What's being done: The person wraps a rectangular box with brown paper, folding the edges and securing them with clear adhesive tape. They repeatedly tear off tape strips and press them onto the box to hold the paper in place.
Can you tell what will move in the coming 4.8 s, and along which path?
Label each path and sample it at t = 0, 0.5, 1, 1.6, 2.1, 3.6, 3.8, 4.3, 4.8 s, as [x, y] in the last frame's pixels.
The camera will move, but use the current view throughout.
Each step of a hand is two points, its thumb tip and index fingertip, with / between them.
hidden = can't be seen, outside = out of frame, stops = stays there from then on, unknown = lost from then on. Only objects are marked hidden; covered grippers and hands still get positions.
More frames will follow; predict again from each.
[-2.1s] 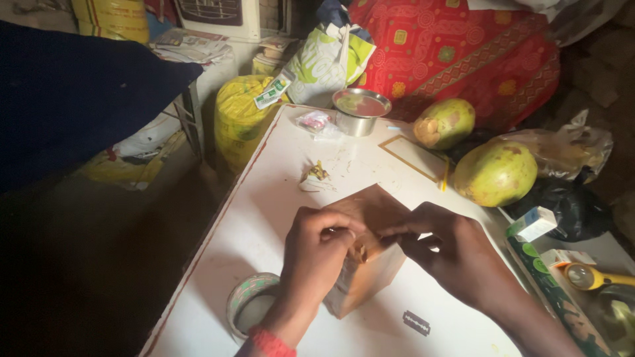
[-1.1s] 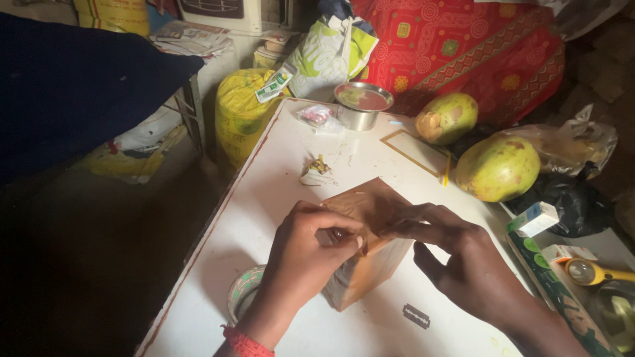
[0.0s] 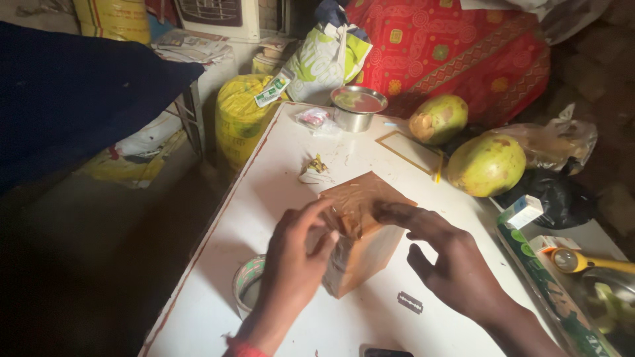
roll of brown packing tape: [254, 285] [263, 277] [329, 306] [347, 302] [334, 299] [294, 307] [299, 307] [298, 308] [298, 316]
left hand: [335, 237]/[328, 204] [286, 292]/[282, 276] [309, 311]/[319, 297] [326, 321]/[334, 264] [322, 317]/[324, 270] [309, 324]/[321, 297] [315, 306]/[320, 278] [309, 310]/[318, 289] [308, 315]/[318, 301]
right hand: [414, 256]/[382, 215] [409, 255]/[392, 216] [349, 321]/[362, 255] [375, 294]/[370, 266] [367, 278]/[362, 269] [321, 319]/[312, 281] [325, 314]/[318, 287] [322, 308]/[315, 277] [327, 309]/[318, 279]

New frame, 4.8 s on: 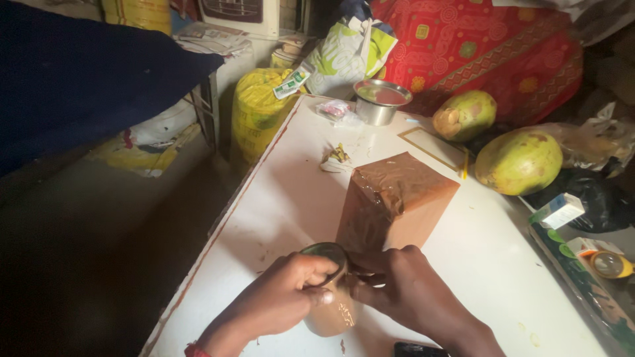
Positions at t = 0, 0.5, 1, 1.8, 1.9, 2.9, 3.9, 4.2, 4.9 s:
roll of brown packing tape: [328, 290] [325, 287] [331, 287] [328, 277] [330, 278] [396, 260] [401, 269] [406, 266] [409, 261]
left hand: [331, 298]/[340, 284] [330, 293]/[340, 281] [336, 286]/[338, 273] [323, 272]/[329, 258] [325, 272]/[329, 258] [363, 273]/[354, 245] [375, 290]/[363, 273] [375, 288]/[358, 278] [384, 298]/[363, 241]
right hand: [353, 291]/[342, 260] [345, 297]/[340, 263] [354, 274]/[351, 262] [362, 283]/[359, 258] [365, 286]/[364, 262] [433, 288]/[422, 258] [457, 253]/[434, 243] [454, 244]/[430, 233] [455, 236]/[430, 225]

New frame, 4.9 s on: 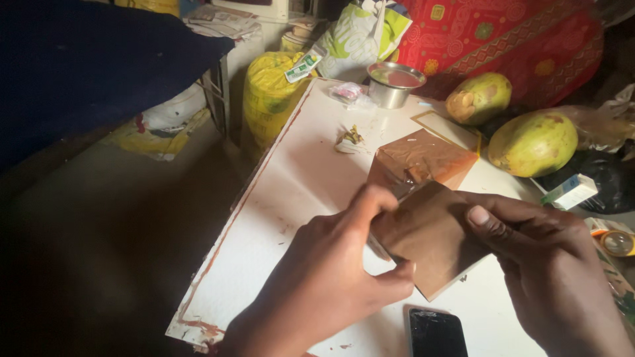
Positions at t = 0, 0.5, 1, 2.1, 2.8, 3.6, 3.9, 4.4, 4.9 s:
roll of brown packing tape: [431, 239] [424, 252] [426, 236] [425, 227] [418, 224] [411, 221] [399, 236] [388, 268] [385, 284]
left hand: [407, 273]/[384, 219] [402, 281]/[398, 217] [398, 260]/[389, 208] [418, 291]/[383, 183] [408, 297]/[372, 178] [401, 266]/[373, 211] [385, 258]/[375, 224] [392, 256]/[387, 224] [390, 248]/[389, 234]
right hand: [478, 215]/[451, 205] [462, 226]/[438, 213] [493, 218]/[465, 203] [503, 250]/[488, 213] [464, 260]/[457, 225] [463, 239]/[439, 230] [447, 255]/[425, 254] [434, 267]/[428, 222] [427, 271]/[416, 228]

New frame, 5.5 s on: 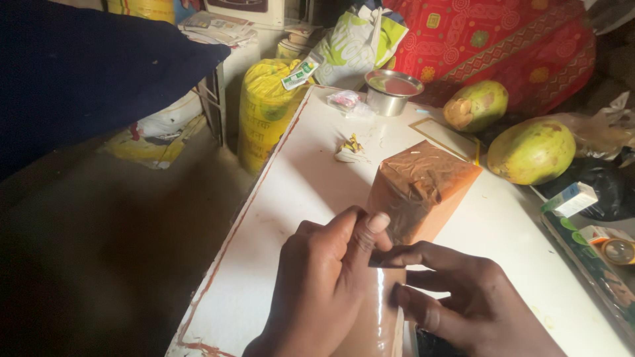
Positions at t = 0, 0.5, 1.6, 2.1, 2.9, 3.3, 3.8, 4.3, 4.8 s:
roll of brown packing tape: [375, 312] [377, 315] [374, 318] [374, 319] [364, 320] [364, 316] [369, 322] [365, 320] [359, 313]
left hand: [381, 216]/[373, 245] [382, 223]/[374, 247] [391, 248]/[390, 230] [388, 249]/[387, 228] [380, 241]/[385, 231] [375, 240]/[379, 234] [383, 249]/[387, 236] [382, 242]/[385, 237] [377, 233]/[369, 248]
right hand: [408, 301]/[397, 258] [413, 310]/[396, 276] [416, 280]/[408, 259] [403, 284]/[386, 270] [385, 286]/[370, 285] [395, 287]/[374, 274] [386, 285]/[376, 287] [398, 292]/[375, 280] [404, 290]/[383, 262]

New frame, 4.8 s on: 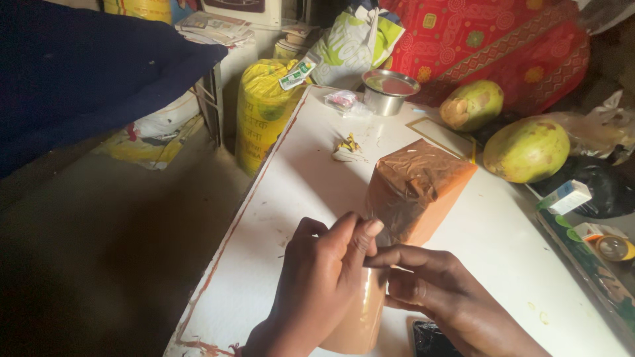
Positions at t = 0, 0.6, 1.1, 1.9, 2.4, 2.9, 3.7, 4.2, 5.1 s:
roll of brown packing tape: [357, 309] [349, 296] [355, 303] [359, 307] [376, 281] [414, 269] [428, 271] [435, 268] [426, 259]
left hand: [374, 229]/[367, 245] [344, 210]/[343, 242] [358, 213]/[350, 244] [365, 214]/[355, 249] [332, 198]/[347, 226] [390, 265]/[395, 223] [392, 268]/[399, 238] [394, 282]/[386, 254] [418, 284]/[395, 215]
right hand: [401, 286]/[380, 259] [388, 290]/[367, 249] [389, 296]/[371, 259] [396, 281]/[382, 260] [401, 316]/[386, 237] [436, 295]/[437, 226] [443, 305]/[446, 221] [464, 290]/[451, 226] [503, 238]/[456, 217]

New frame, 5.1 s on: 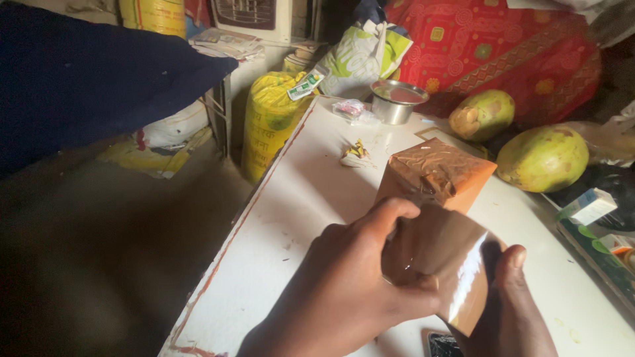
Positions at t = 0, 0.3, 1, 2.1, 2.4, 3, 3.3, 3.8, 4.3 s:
roll of brown packing tape: [442, 266] [445, 271] [451, 269] [465, 268] [448, 279] [443, 274] [441, 274] [431, 269] [428, 270]
left hand: [435, 289]/[408, 218] [437, 286]/[417, 221] [440, 312]/[407, 222] [427, 306]/[431, 227] [379, 272]/[421, 201] [377, 265]/[426, 206] [377, 266]/[432, 204] [372, 269]/[435, 214] [380, 270]/[438, 220]
right hand: [523, 244]/[470, 223] [490, 277]/[471, 226] [497, 278]/[475, 242] [530, 285]/[486, 248] [515, 320]/[470, 256] [493, 314]/[466, 255] [489, 316]/[462, 254] [458, 309]/[453, 260] [470, 311]/[445, 257]

